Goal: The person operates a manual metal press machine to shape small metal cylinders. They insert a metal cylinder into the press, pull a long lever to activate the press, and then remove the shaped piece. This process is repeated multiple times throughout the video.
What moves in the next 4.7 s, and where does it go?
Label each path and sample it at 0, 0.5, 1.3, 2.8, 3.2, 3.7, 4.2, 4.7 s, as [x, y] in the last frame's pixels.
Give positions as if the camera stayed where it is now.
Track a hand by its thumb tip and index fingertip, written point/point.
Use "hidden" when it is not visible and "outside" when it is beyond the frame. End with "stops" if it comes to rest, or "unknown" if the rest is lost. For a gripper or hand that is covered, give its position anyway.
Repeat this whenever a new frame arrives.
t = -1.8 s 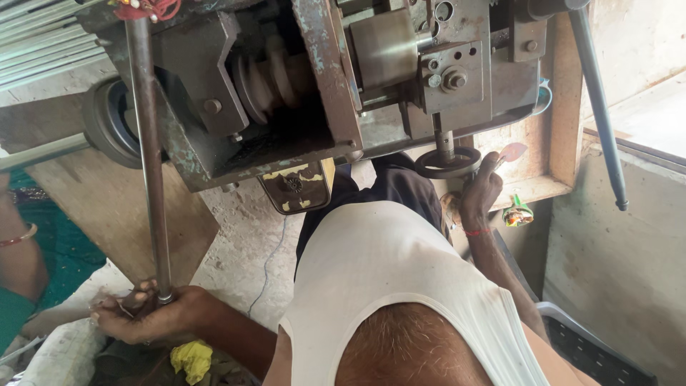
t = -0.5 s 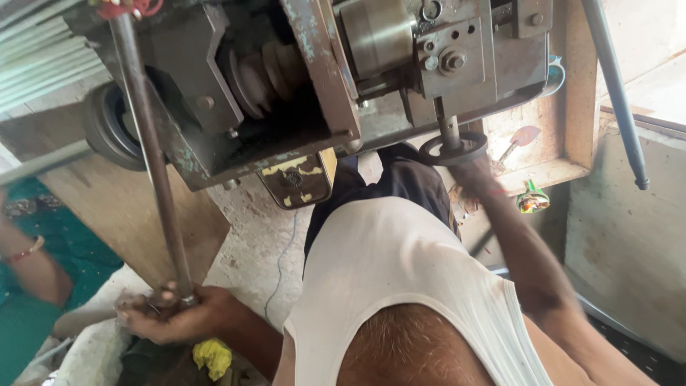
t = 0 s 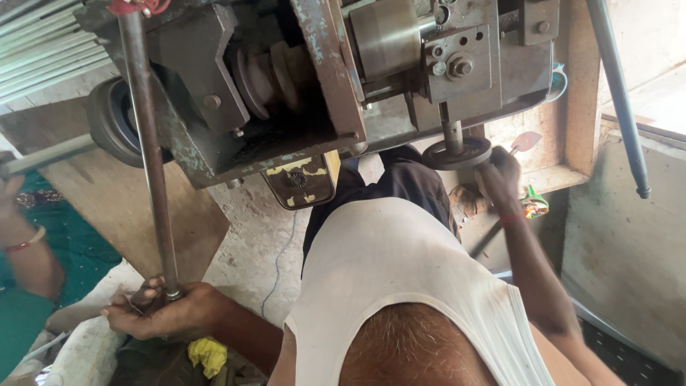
left hand: [109, 318]/[119, 294] [134, 309]/[114, 304] [140, 290]/[105, 300] [158, 275]/[113, 309] [154, 277]/[116, 305] [171, 274]/[121, 305] [173, 282]/[137, 309] [163, 277]/[118, 309]
right hand: [476, 159]/[476, 159] [504, 143]/[472, 146] [433, 159]/[437, 157] [503, 143]/[471, 143] [510, 137]/[481, 166] [445, 156]/[446, 158] [456, 161]/[455, 151] [468, 156]/[466, 148]

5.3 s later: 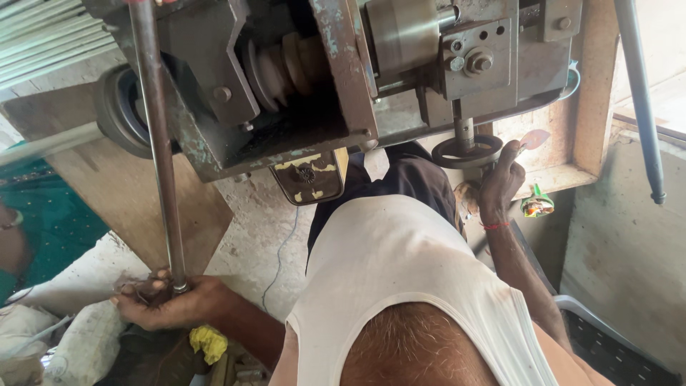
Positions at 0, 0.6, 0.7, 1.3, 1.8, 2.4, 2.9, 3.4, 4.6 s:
left hand: [151, 279]/[114, 298] [155, 281]/[125, 295] [147, 279]/[114, 292] [179, 271]/[131, 302] [170, 267]/[122, 302] [155, 280]/[121, 299] [152, 279]/[117, 297] [175, 267]/[122, 299] [149, 278]/[111, 298]
right hand: [519, 141]/[483, 161] [512, 137]/[483, 159] [483, 151]/[470, 163] [437, 177]/[439, 167] [476, 169]/[467, 159] [514, 141]/[481, 147] [523, 137]/[487, 165] [480, 146]/[474, 162] [471, 153]/[457, 167]

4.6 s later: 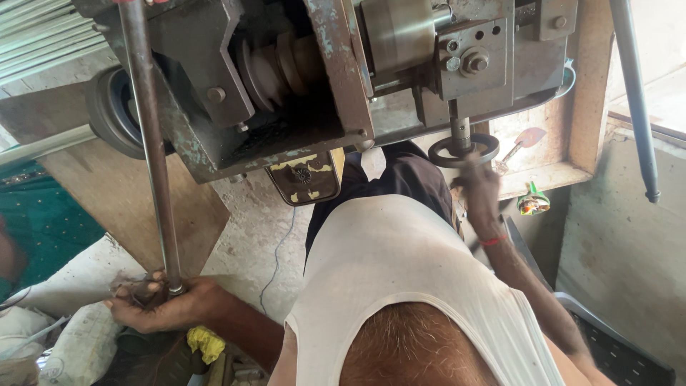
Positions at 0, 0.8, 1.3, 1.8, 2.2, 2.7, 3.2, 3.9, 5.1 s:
left hand: [146, 279]/[108, 299] [117, 318]/[107, 292] [124, 309]/[103, 292] [161, 283]/[129, 309] [153, 273]/[114, 303] [167, 268]/[120, 300] [148, 283]/[117, 291] [156, 281]/[118, 299] [152, 268]/[111, 298]
right hand: [469, 153]/[456, 167] [514, 137]/[485, 168] [479, 167]/[470, 169] [431, 170]/[437, 166] [448, 161]/[445, 153] [513, 142]/[479, 142] [499, 146]/[475, 169] [451, 149]/[446, 141] [518, 138]/[482, 148]

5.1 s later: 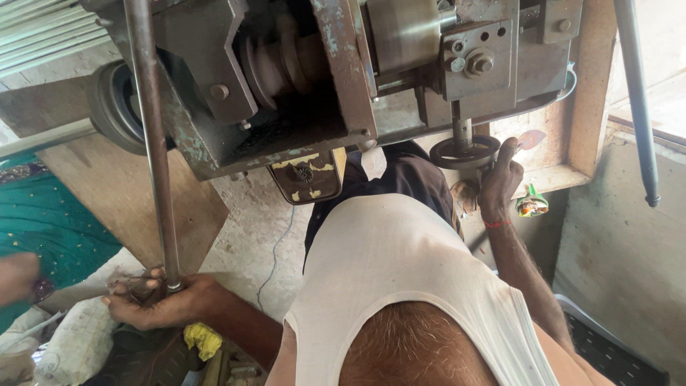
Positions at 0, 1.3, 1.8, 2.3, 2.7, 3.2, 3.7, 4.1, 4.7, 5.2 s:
left hand: [148, 267]/[105, 297] [172, 272]/[131, 302] [172, 275]/[122, 301] [119, 314]/[107, 292] [154, 291]/[120, 297] [121, 310]/[115, 288] [162, 268]/[120, 304] [120, 307]/[98, 294] [148, 272]/[107, 299] [112, 307]/[119, 286]
right hand: [517, 138]/[481, 148] [463, 173]/[460, 148] [469, 153]/[464, 142] [516, 142]/[483, 148] [524, 140]/[487, 165] [447, 156]/[448, 162] [457, 157]/[453, 148] [468, 170]/[463, 162] [515, 142]/[481, 141] [522, 137]/[482, 153]

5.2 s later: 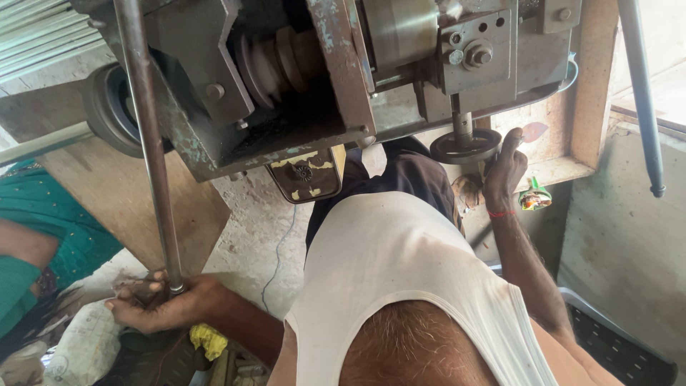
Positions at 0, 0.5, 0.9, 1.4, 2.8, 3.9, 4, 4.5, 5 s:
left hand: [113, 309]/[120, 288] [137, 302]/[110, 297] [167, 273]/[129, 303] [142, 281]/[103, 302] [116, 312]/[114, 289] [153, 278]/[115, 310] [154, 276]/[115, 307] [134, 311]/[114, 300] [124, 316]/[131, 294]
right hand: [521, 131]/[481, 149] [442, 153]/[446, 153] [434, 156]/[436, 150] [477, 162]/[468, 158] [446, 156]/[447, 169] [475, 156]/[467, 152] [470, 148]/[465, 139] [515, 138]/[481, 144] [519, 133]/[485, 157]

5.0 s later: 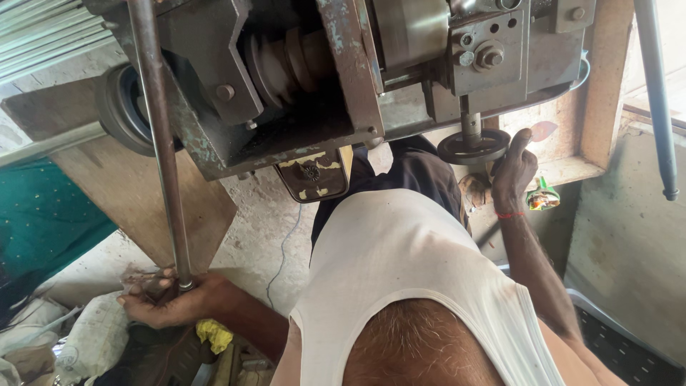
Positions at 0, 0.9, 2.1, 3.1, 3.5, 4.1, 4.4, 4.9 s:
left hand: [130, 307]/[136, 286] [181, 273]/[137, 305] [159, 269]/[121, 299] [166, 265]/[128, 299] [169, 272]/[137, 299] [158, 274]/[122, 300] [158, 275]/[126, 295] [143, 292]/[113, 298]
right hand: [529, 131]/[492, 155] [474, 168]/[473, 152] [526, 134]/[491, 143] [459, 171]/[453, 174] [451, 153]/[455, 146] [469, 153]/[460, 163] [525, 133]/[491, 138] [524, 131]/[492, 142]

